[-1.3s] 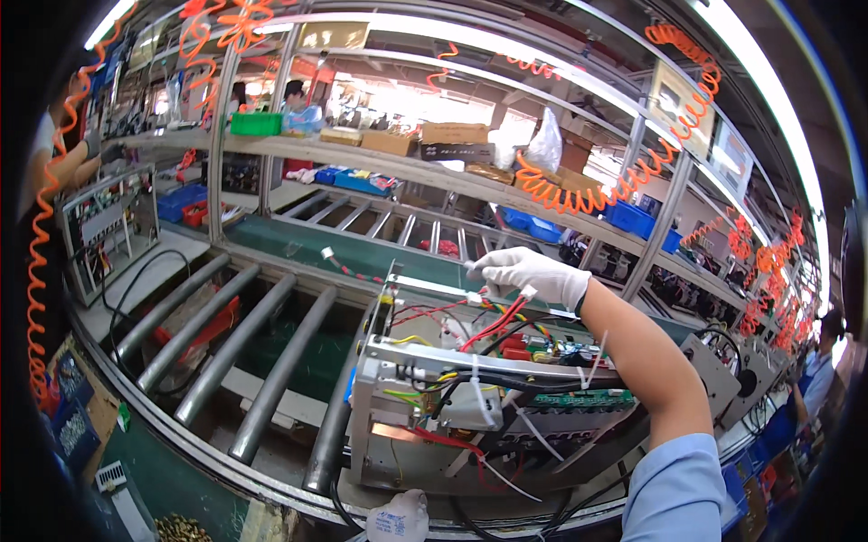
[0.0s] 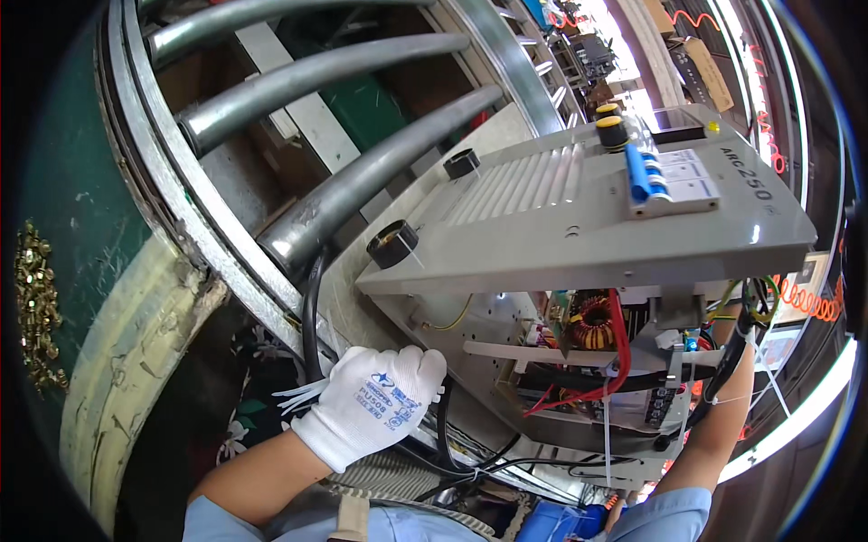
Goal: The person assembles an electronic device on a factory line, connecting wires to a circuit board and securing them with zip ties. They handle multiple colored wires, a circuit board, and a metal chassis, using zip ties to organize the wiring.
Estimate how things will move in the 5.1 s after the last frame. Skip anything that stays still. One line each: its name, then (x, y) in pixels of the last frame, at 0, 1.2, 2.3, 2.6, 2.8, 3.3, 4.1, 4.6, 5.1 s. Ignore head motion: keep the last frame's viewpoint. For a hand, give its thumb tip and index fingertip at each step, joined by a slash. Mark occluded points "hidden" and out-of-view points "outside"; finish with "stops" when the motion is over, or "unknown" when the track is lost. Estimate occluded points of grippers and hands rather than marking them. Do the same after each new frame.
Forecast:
bunch of white zip ties: (301, 396) (297, 394) (284, 370) (391, 464) (452, 502) (452, 488) hidden hidden hidden
white zip tie: hidden hidden hidden hidden hidden (469, 464) (509, 279) (499, 278) (435, 291)
red wire bundle: (621, 359) (621, 359) (621, 359) (621, 359) (621, 359) (621, 359) (621, 359) (584, 345) (536, 327)
left hand: (424, 385)/(423, 372) (416, 385)/(419, 373) (405, 357)/(406, 345) (464, 477)/(468, 461) (439, 505)/(453, 495) (445, 486)/(470, 471) (509, 330)/(547, 325) (513, 337)/(544, 332) (438, 301)/(446, 279)
right hand: (692, 196)/(679, 198) (695, 178)/(684, 175) (763, 395)/(778, 377) (495, 523)/(524, 504) (471, 517)/(479, 507) (511, 483)/(517, 465) (468, 341)/(485, 304) (461, 312)/(485, 289) (498, 336)/(484, 309)

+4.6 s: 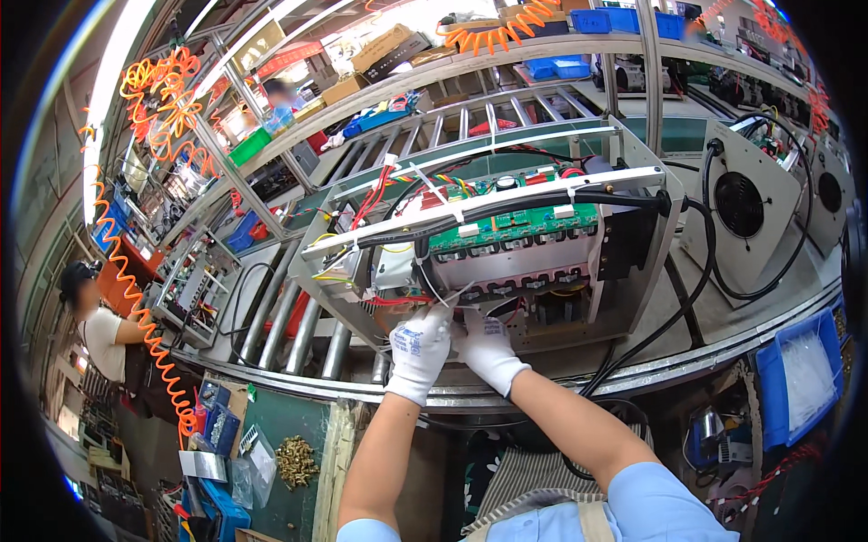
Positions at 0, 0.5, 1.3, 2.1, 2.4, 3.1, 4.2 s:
white zip tie: (458, 294) (451, 331) (449, 321) (478, 308) (462, 325) (433, 320) (465, 328)
red wire bundle: (423, 301) (438, 308) (436, 305) (443, 309) (438, 306) (440, 309) (451, 311)
left hand: (444, 320)/(452, 302) (441, 336)/(440, 323) (458, 329)/(457, 326) (456, 338)/(453, 327) (453, 330)/(448, 322) (463, 338)/(463, 334) (363, 323)/(356, 330)
right hand: (455, 328)/(462, 304) (465, 321)/(459, 316) (476, 328)/(473, 319) (470, 334)/(468, 322) (472, 351)/(468, 340) (472, 329)/(482, 310) (624, 228)/(675, 206)

